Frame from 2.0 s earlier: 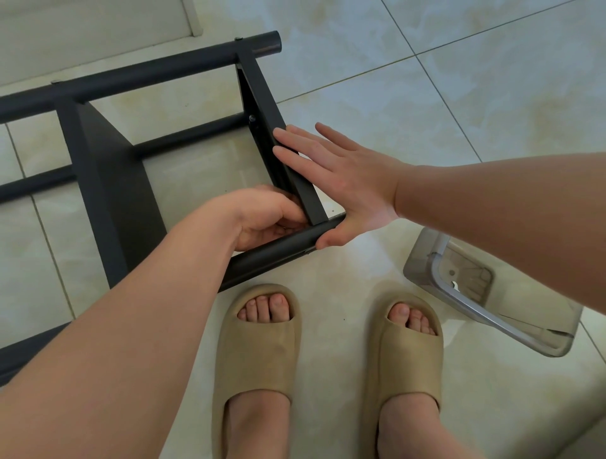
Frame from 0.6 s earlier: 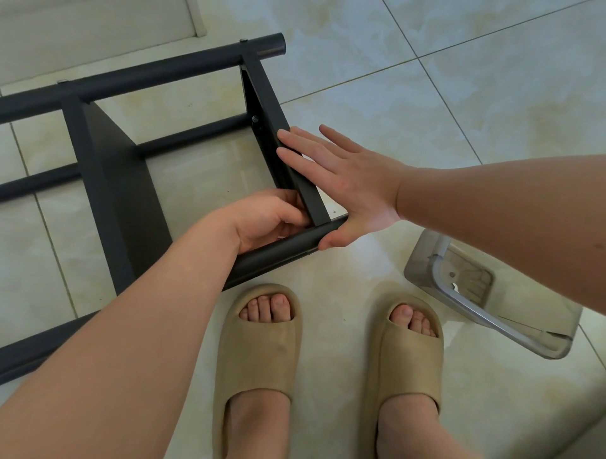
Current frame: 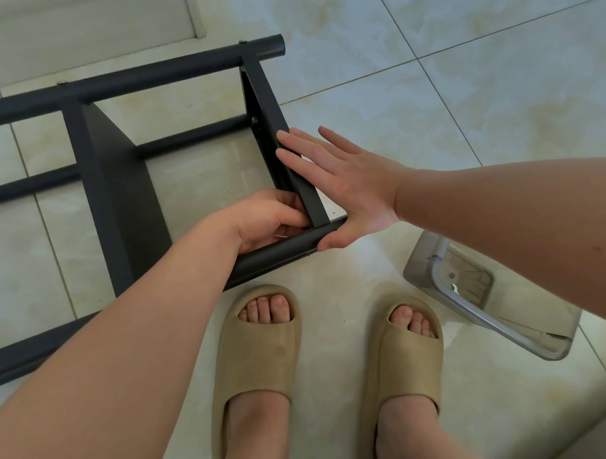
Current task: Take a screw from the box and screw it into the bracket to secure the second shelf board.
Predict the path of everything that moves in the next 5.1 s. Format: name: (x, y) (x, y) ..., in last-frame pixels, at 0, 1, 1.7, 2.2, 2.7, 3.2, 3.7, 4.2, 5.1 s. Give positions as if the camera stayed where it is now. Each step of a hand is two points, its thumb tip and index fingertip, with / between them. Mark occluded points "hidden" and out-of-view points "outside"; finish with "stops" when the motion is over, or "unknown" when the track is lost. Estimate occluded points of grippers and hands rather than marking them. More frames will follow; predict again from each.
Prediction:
left hand: (307, 229)/(317, 222) (310, 228)/(320, 228) (306, 226)/(319, 219) (309, 229)/(322, 229) (311, 227)/(321, 230) (312, 225)/(322, 229) (310, 223)/(323, 222) (309, 229)/(323, 227) (313, 225)/(325, 231)

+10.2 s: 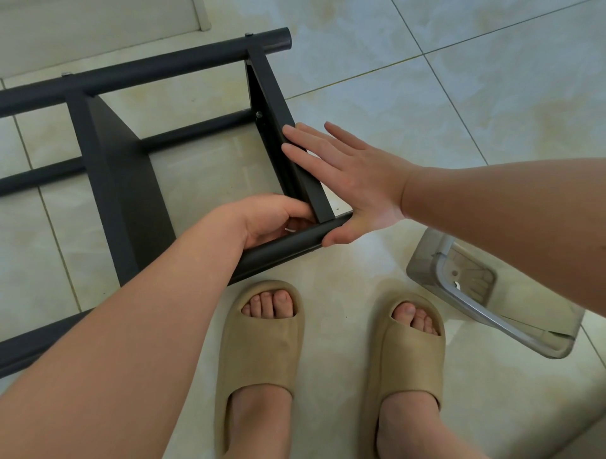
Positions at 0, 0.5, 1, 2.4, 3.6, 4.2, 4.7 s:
left hand: (318, 220)/(330, 228) (318, 224)/(320, 225) (313, 223)/(322, 220) (320, 224)/(328, 226) (314, 223)/(323, 225) (275, 173)/(282, 169) (479, 299)/(474, 274)
right hand: (318, 238)/(287, 141) (317, 238)/(288, 140) (318, 237)/(288, 140) (318, 238)/(288, 140) (318, 238)/(288, 140) (342, 223)/(335, 155) (490, 278)/(476, 272)

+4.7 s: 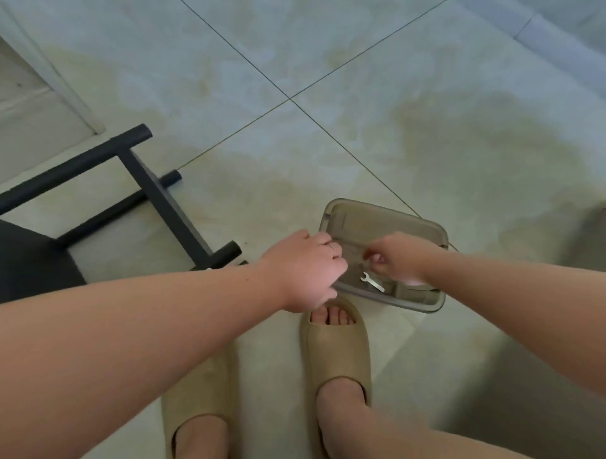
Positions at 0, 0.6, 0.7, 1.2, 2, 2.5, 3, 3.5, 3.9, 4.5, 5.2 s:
small silver wrench: (373, 282) (371, 278) (370, 277) (397, 218) hidden hidden (108, 295) (171, 257) (188, 260) (189, 256) (194, 260)
left hand: (341, 284)/(340, 265) (347, 285)/(337, 282) (346, 283)/(337, 279) (348, 258)/(351, 237) unknown
right hand: (370, 262)/(364, 260) (374, 277)/(371, 269) (374, 279)/(372, 268) (404, 217)/(406, 216) unknown

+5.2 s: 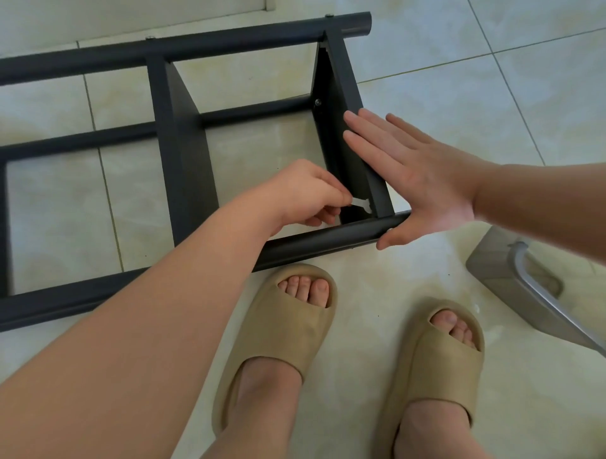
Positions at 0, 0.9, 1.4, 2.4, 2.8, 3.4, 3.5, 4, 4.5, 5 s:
small silver wrench: (358, 203) (361, 185) (357, 183) (358, 187) (358, 190) (356, 199) (356, 200) (361, 209) (361, 196) (358, 182)
left hand: (347, 200)/(350, 203) (357, 176)/(357, 179) (350, 172)/(348, 174) (353, 181)/(353, 187) (349, 184)/(350, 189) (344, 198)/(348, 207) (343, 201)/(348, 209) (353, 217)/(353, 225) (352, 194)/(356, 193) (355, 176)/(351, 173)

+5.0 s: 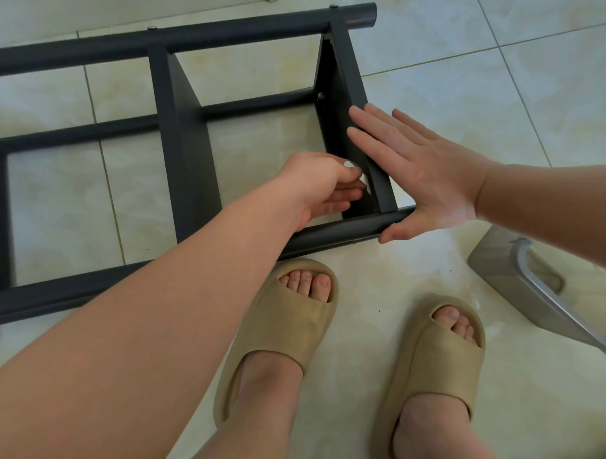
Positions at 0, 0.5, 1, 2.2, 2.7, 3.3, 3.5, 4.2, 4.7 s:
small silver wrench: (361, 176) (363, 179) (363, 178) (360, 195) (364, 202) (362, 183) (362, 178) (363, 175) (362, 184)
left hand: (358, 171)/(354, 167) (359, 173)/(358, 174) (356, 176)/(359, 181) (344, 200)/(351, 203) (358, 215)/(357, 219) (353, 183)/(360, 184) (361, 173)/(361, 177) (357, 170)/(357, 172) (354, 182)/(360, 186)

